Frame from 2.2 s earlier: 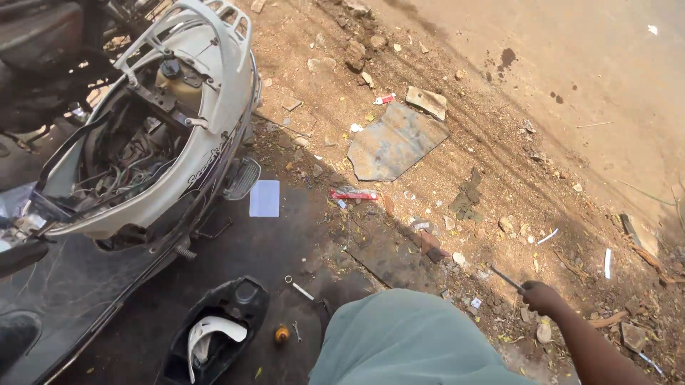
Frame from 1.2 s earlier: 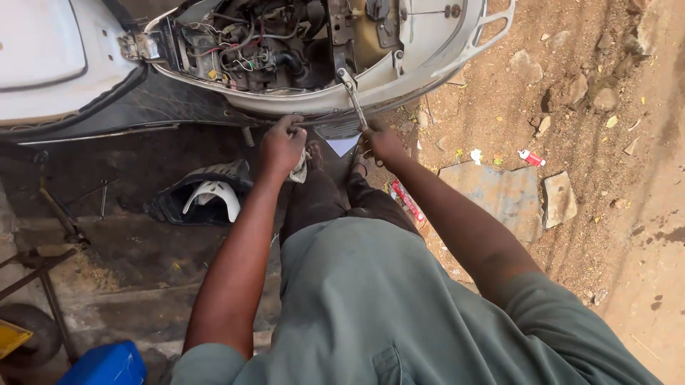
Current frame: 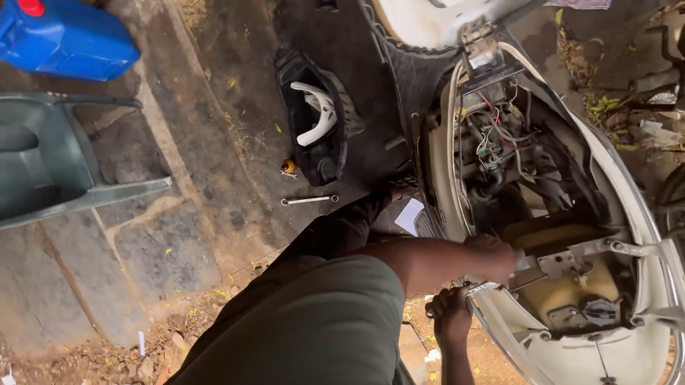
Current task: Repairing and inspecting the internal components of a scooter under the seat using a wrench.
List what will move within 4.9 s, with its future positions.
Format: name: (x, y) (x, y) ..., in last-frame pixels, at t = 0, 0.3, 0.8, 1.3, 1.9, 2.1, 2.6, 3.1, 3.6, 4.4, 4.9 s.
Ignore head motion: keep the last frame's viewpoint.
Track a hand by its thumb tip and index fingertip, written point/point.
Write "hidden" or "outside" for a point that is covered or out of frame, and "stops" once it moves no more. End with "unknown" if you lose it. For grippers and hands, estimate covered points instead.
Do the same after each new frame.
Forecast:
long steel ring wrench: (469, 293) (477, 297) (486, 291) (494, 285) (456, 249) (453, 241) (473, 273) (438, 242) (491, 271) (519, 274) (509, 282)
dirty grey rag: (492, 250) (490, 255) (488, 263) (469, 252) (478, 251) (472, 247) (455, 236) (459, 239) hidden hidden hidden
left hand: (506, 276)/(508, 258) (488, 273)/(495, 263) (500, 264)/(498, 249) (497, 258)/(497, 245) (506, 257)/(503, 244) (504, 254)/(502, 242) (488, 240)/(489, 229) (488, 244)/(489, 237) (545, 288)/(545, 279) (551, 301)/(558, 287) (552, 296)/(552, 286)
right hand: (467, 280)/(454, 294) (465, 301)/(448, 308) (453, 245)/(434, 235) (482, 301)/(467, 305) (454, 248)/(440, 237) (463, 243)/(450, 231) (472, 291)/(460, 289) (445, 234)/(433, 225) (506, 271)/(499, 259) (509, 268)/(501, 259) (497, 277)/(479, 265)

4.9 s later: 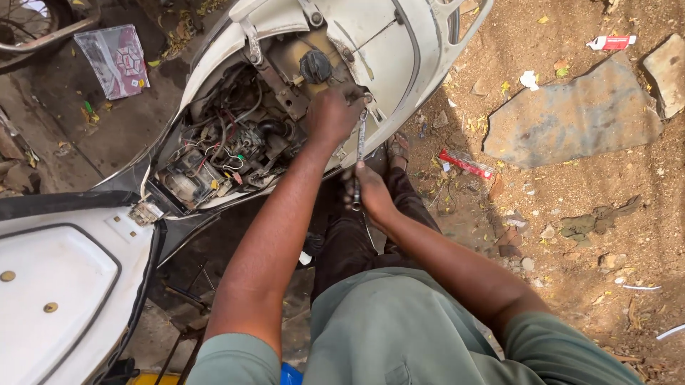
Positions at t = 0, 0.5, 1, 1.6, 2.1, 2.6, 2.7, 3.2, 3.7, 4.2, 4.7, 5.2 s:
long steel ring wrench: (360, 152) (330, 164) (374, 179) (423, 197) (507, 205) (502, 147) (505, 150) (509, 110) (515, 59) (499, 77) (459, 77) (293, 126)
dirty grey rag: hidden hidden hidden (311, 182) (272, 169) (289, 173) (293, 178) (289, 180) (292, 205) (295, 202) (298, 204) hidden
left hand: (368, 106)/(360, 101) (358, 112)/(349, 109) (358, 117)/(347, 113) (301, 153)/(286, 148) (285, 138)/(281, 136) (303, 145)/(300, 141) (306, 150)/(302, 146) (303, 154)/(303, 154) (294, 172)/(295, 172) (299, 175)/(296, 172) (299, 175)/(305, 174) (285, 171)/(279, 177)
right hand: (358, 162)/(348, 180) (327, 156)/(313, 159) (329, 165)/(317, 168) (433, 204)/(434, 215) (516, 215)/(525, 221) (520, 165)/(528, 161) (515, 163)/(526, 161) (537, 147)/(547, 143) (519, 79)/(535, 88) (507, 85)/(511, 100) (456, 96)/(457, 102) (295, 120)/(307, 119)

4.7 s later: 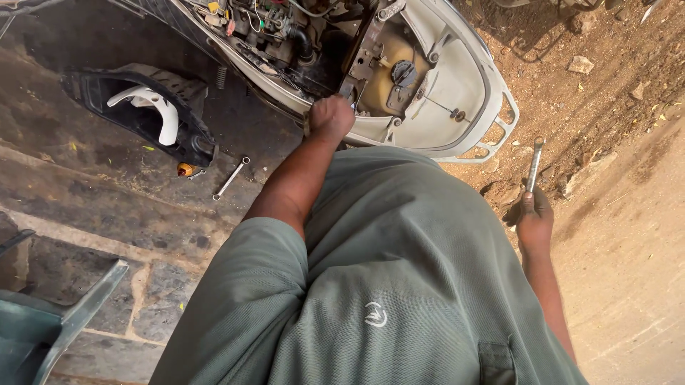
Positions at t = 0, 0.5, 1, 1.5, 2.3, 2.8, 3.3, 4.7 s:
long steel ring wrench: (532, 182) (451, 86) (395, 25) outside outside (327, 9) outside outside
left hand: (341, 106)/(341, 111) (349, 93)/(335, 88) (358, 32)/(349, 35) (360, 22)/(349, 21) (355, 16)/(346, 9) (367, 22)/(350, 21) (353, 9)/(349, 4) (361, 18)/(352, 8)
right hand: (521, 189)/(508, 191) (465, 88)/(463, 96) (404, 22)/(413, 21) outside outside outside outside outside

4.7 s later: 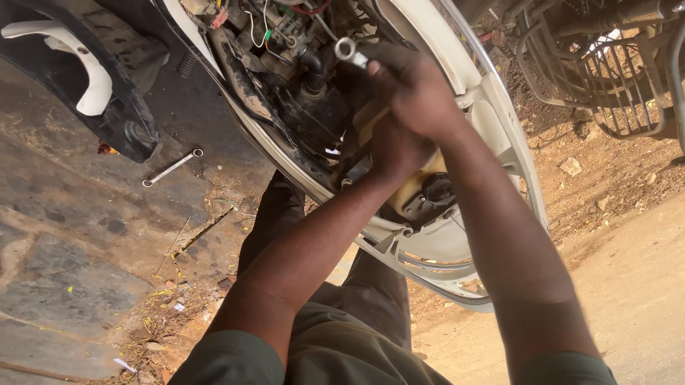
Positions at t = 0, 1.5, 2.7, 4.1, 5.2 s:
long steel ring wrench: (377, 73) (438, 84) (396, 80) (370, 88) (378, 279)
dirty grey rag: hidden (355, 154) (354, 147) (336, 160) (262, 255)
left hand: (438, 128)/(431, 112) (442, 149)/(418, 119) (440, 124)/(406, 86) (407, 141)/(376, 99) (265, 212)/(257, 213)
right hand: (372, 66)/(367, 59) (395, 12)/(388, 22) (390, 59)/(402, 45) (362, 86)/(356, 50) (345, 302)/(340, 289)

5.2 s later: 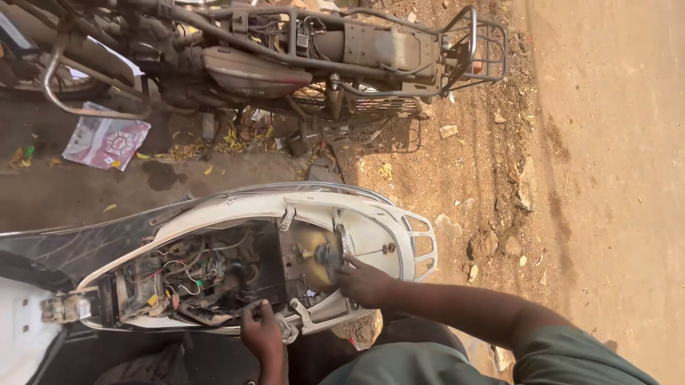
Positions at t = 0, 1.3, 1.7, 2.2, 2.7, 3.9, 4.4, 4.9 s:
long steel ring wrench: (349, 265) (447, 316) (460, 322) (476, 253) (272, 192) (247, 196) (272, 209) (253, 185)
dirty grey rag: (286, 326) (258, 207) (252, 212) (273, 218) (298, 226) (331, 217) (334, 217) (338, 217)
left hand: (261, 302)/(259, 307) (298, 205)/(289, 203) (292, 207)/(286, 207) (323, 209)/(309, 210) (282, 189)/(292, 189) (270, 190)/(260, 189) (278, 205)/(266, 206) (272, 185)/(264, 179)
right hand: (346, 296)/(336, 293) (443, 314)/(442, 312) (456, 321)/(453, 320) (474, 255)/(472, 261) (330, 245)/(313, 213) (333, 222)/(330, 212) (336, 222)/(332, 212) (338, 221)/(334, 210)

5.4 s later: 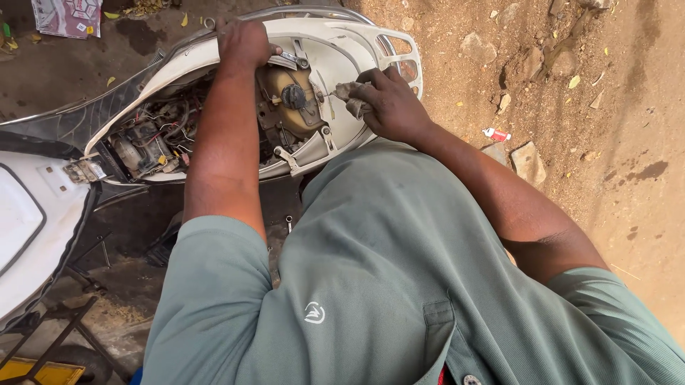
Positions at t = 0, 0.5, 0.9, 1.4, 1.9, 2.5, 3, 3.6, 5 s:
long steel ring wrench: (257, 45) (292, 101) (289, 95) (405, 60) (367, 119) (356, 121) (356, 120) (358, 123) (358, 129)
dirty grey rag: (351, 98) (357, 104) (357, 111) (383, 90) (371, 154) (364, 152) (363, 152) (362, 154) (368, 159)
left hand: (281, 54)/(259, 45) (292, 100)/(282, 99) (296, 106)/(291, 105) (342, 91)/(337, 88) (303, 85)/(295, 73) (301, 86)/(292, 67) (297, 89)/(289, 79) (299, 86)/(291, 86) (299, 95)/(288, 81)
right hand: (361, 109)/(350, 96) (361, 113)/(352, 99) (365, 117)/(358, 105) (390, 74)/(389, 65) (361, 130)/(371, 112) (353, 138)/(363, 119) (351, 141)/(360, 120) (352, 141)/(363, 122) (355, 146)/(367, 122)

